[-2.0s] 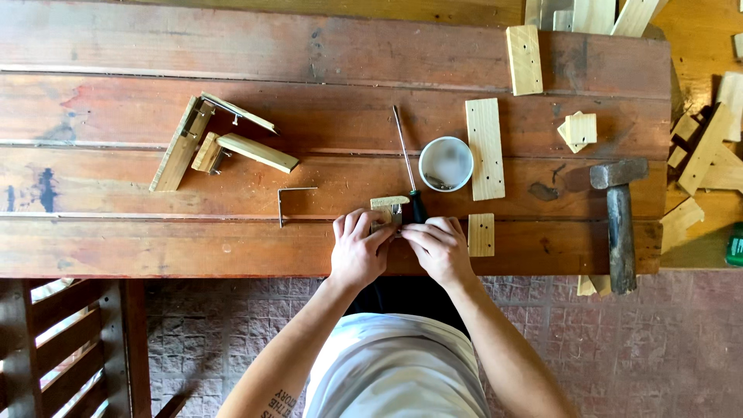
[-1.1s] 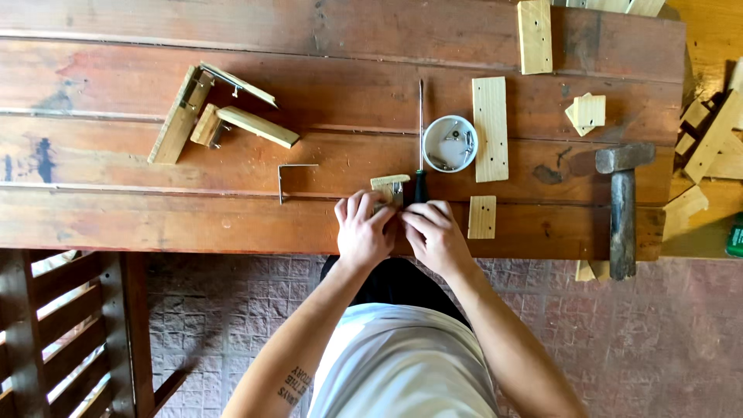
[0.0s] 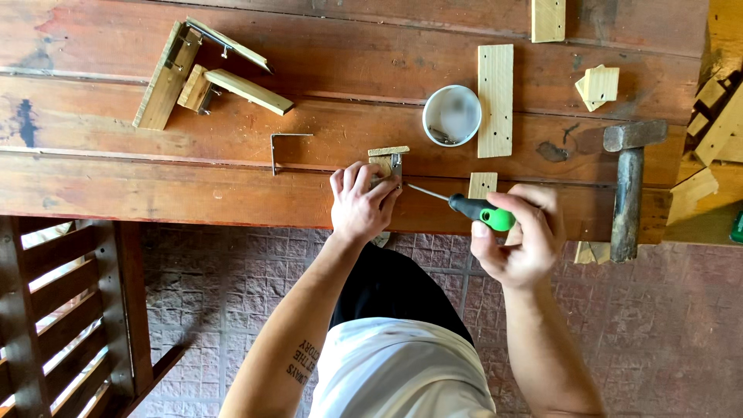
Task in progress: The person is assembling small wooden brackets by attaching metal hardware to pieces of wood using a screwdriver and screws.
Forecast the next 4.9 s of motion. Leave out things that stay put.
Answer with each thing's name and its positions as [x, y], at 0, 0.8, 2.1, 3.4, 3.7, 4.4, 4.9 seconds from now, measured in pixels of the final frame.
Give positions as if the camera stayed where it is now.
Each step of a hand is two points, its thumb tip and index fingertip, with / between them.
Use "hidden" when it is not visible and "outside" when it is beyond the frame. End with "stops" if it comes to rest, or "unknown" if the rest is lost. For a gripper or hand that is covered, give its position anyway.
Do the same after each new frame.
green and black screwdriver: [462, 204] [458, 201] [433, 210] [449, 199] [445, 208] [440, 213] [430, 215]
right hand: [467, 219]/[481, 185] [454, 207]/[473, 181] [419, 231]/[437, 217] [432, 222]/[453, 180] [425, 214]/[439, 193] [410, 214]/[431, 200] [420, 220]/[414, 202]

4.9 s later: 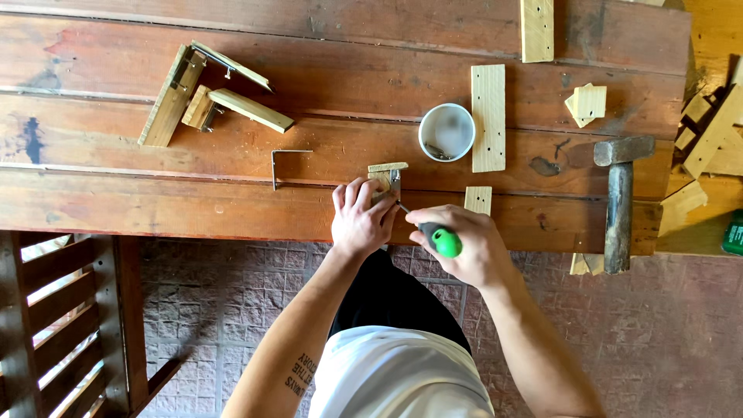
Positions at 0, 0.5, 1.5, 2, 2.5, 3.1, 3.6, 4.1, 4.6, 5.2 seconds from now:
green and black screwdriver: [427, 229] [418, 225] [414, 185] [416, 169] [416, 169] [416, 169] [416, 169] [416, 169] [416, 169] [413, 189]
left hand: [399, 204]/[398, 197] [399, 204]/[400, 194] [396, 210]/[398, 191] [385, 211]/[394, 198] [437, 206]/[448, 196] [445, 211]/[456, 201] [406, 220]/[412, 207] [382, 198]/[390, 186] [395, 197]/[394, 180] [402, 185]/[394, 184]
right hand: [417, 233]/[411, 216] [397, 230]/[405, 216] [435, 217]/[418, 216] [434, 167]/[429, 159] [455, 145]/[455, 137] [453, 146]/[452, 147] [453, 136]/[456, 135] [403, 194]/[398, 191] [402, 184]/[392, 184] [404, 227]/[424, 201]

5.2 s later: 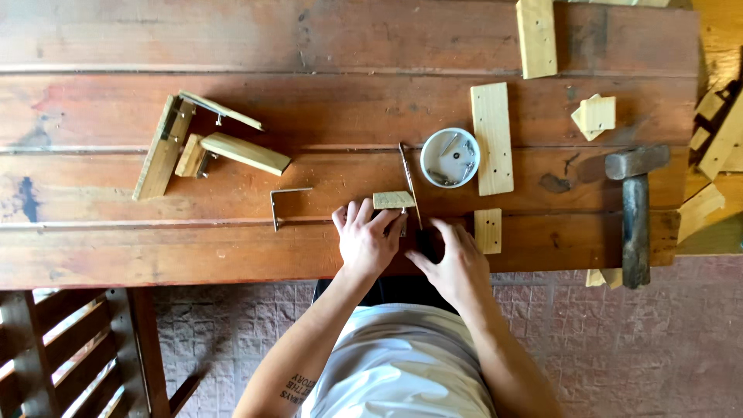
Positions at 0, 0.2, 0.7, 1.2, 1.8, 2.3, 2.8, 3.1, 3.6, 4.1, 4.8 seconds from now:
green and black screwdriver: [418, 217] [434, 218] [480, 258] [477, 250] [469, 255] [461, 254] [474, 240] [467, 235] [449, 268] [450, 265] [440, 279]
right hand: [411, 254]/[431, 225] [439, 246]/[454, 235] [482, 261]/[525, 224] [476, 251]/[502, 216] [467, 245]/[497, 221] [464, 255]/[495, 220] [507, 244]/[503, 206] [503, 237]/[496, 204] [458, 286]/[459, 263] [473, 281]/[466, 265] [436, 298]/[449, 275]

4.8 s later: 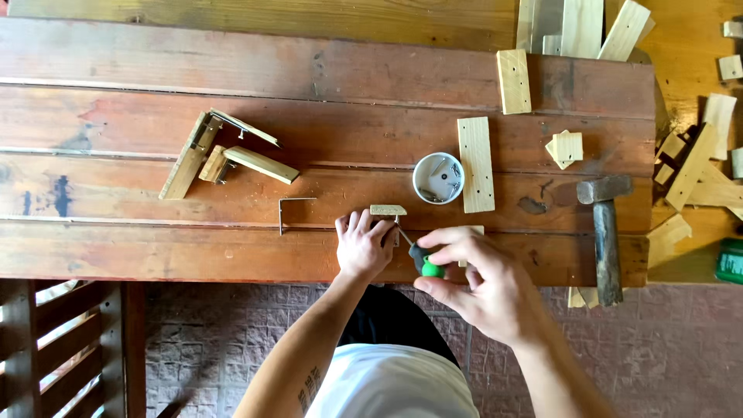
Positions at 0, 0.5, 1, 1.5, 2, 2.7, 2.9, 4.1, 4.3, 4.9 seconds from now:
green and black screwdriver: [419, 254] [402, 261] [422, 235] [428, 227] [426, 233] [423, 230] [419, 233] [421, 218] [422, 218] [422, 207]
left hand: [396, 227]/[393, 224] [396, 228]/[390, 225] [396, 225]/[390, 223] [395, 227]/[390, 226] [396, 226]/[392, 223] [398, 224]/[390, 223] [397, 224]/[390, 222] [399, 223]/[390, 221] [398, 223]/[391, 221] [382, 239]/[393, 221]
right hand: [417, 278]/[428, 259] [388, 290]/[403, 264] [435, 247]/[420, 229] [453, 238]/[441, 221] [445, 249]/[455, 238] [420, 246]/[434, 220] [407, 252]/[431, 228] [422, 253]/[437, 249] [420, 243]/[431, 239] [400, 250]/[404, 227]

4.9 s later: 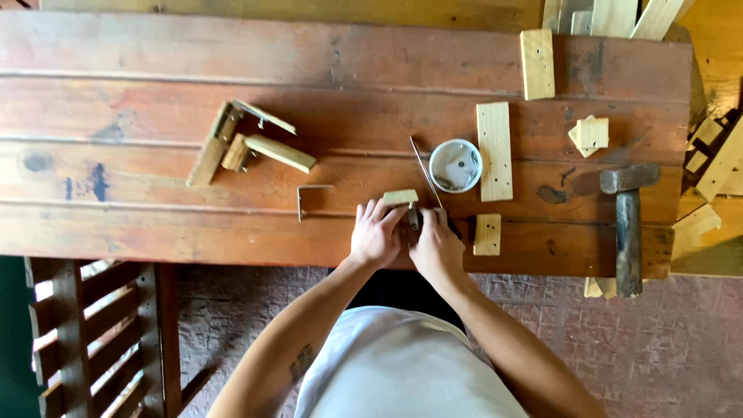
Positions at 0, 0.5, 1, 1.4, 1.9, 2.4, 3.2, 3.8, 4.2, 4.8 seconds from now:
small wooden corner bracket assembly: [402, 204] [377, 207] [277, 182] [252, 170] stops
long drilled wooden plank: [495, 151] [495, 151] [495, 151] [495, 151] [495, 151] [495, 151] [489, 170] [392, 218] stops
metal L-bracket: [301, 189] [301, 189] [301, 189] [301, 189] [301, 189] [301, 189] [301, 189] [301, 189] [301, 189] [383, 192]
left hand: [398, 227]/[409, 210] [361, 192]/[358, 209] [269, 205]/[271, 190] [245, 196]/[248, 182] [278, 193]/[272, 167] [448, 207]/[454, 192] [471, 207]/[467, 193] [369, 248]/[366, 242] [313, 220]/[301, 208] [387, 177]/[385, 168]
right hand: [415, 238]/[421, 216] [393, 225]/[402, 205] [301, 205]/[297, 177] [277, 199]/[270, 174] [322, 203]/[321, 185] [457, 188]/[460, 172] [496, 213]/[504, 187] [399, 254]/[408, 238] [382, 228]/[392, 221] [401, 206]/[407, 197]

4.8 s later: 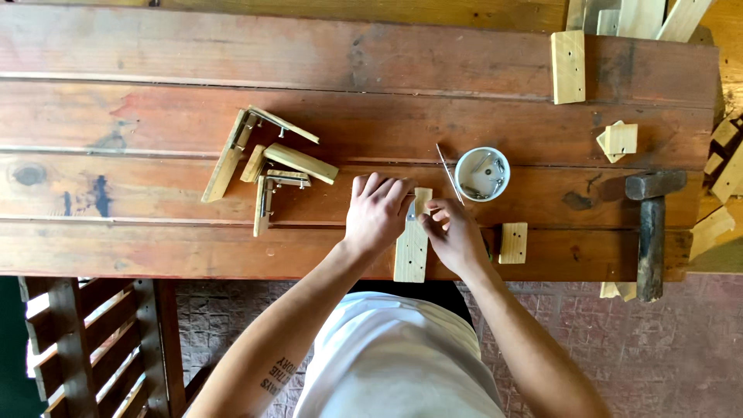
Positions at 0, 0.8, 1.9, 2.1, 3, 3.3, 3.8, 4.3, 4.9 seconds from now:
long drilled wooden plank: [412, 236] [412, 235] [418, 237] [419, 237] [429, 235] stops
left hand: [416, 193]/[415, 185] [400, 224]/[400, 209] [411, 223]/[411, 209] [409, 223]/[411, 209] [416, 218]/[413, 206] [414, 214]/[414, 201] [413, 212]/[412, 202] [416, 213]/[413, 206] [398, 223]/[396, 218]
right hand: [423, 218]/[429, 208] [417, 231]/[415, 224] [421, 232]/[421, 230] [424, 233]/[422, 229] [448, 223]/[442, 212] [499, 193]/[500, 187] [486, 193]/[488, 189] [488, 192]/[488, 186] [490, 185]/[484, 182]

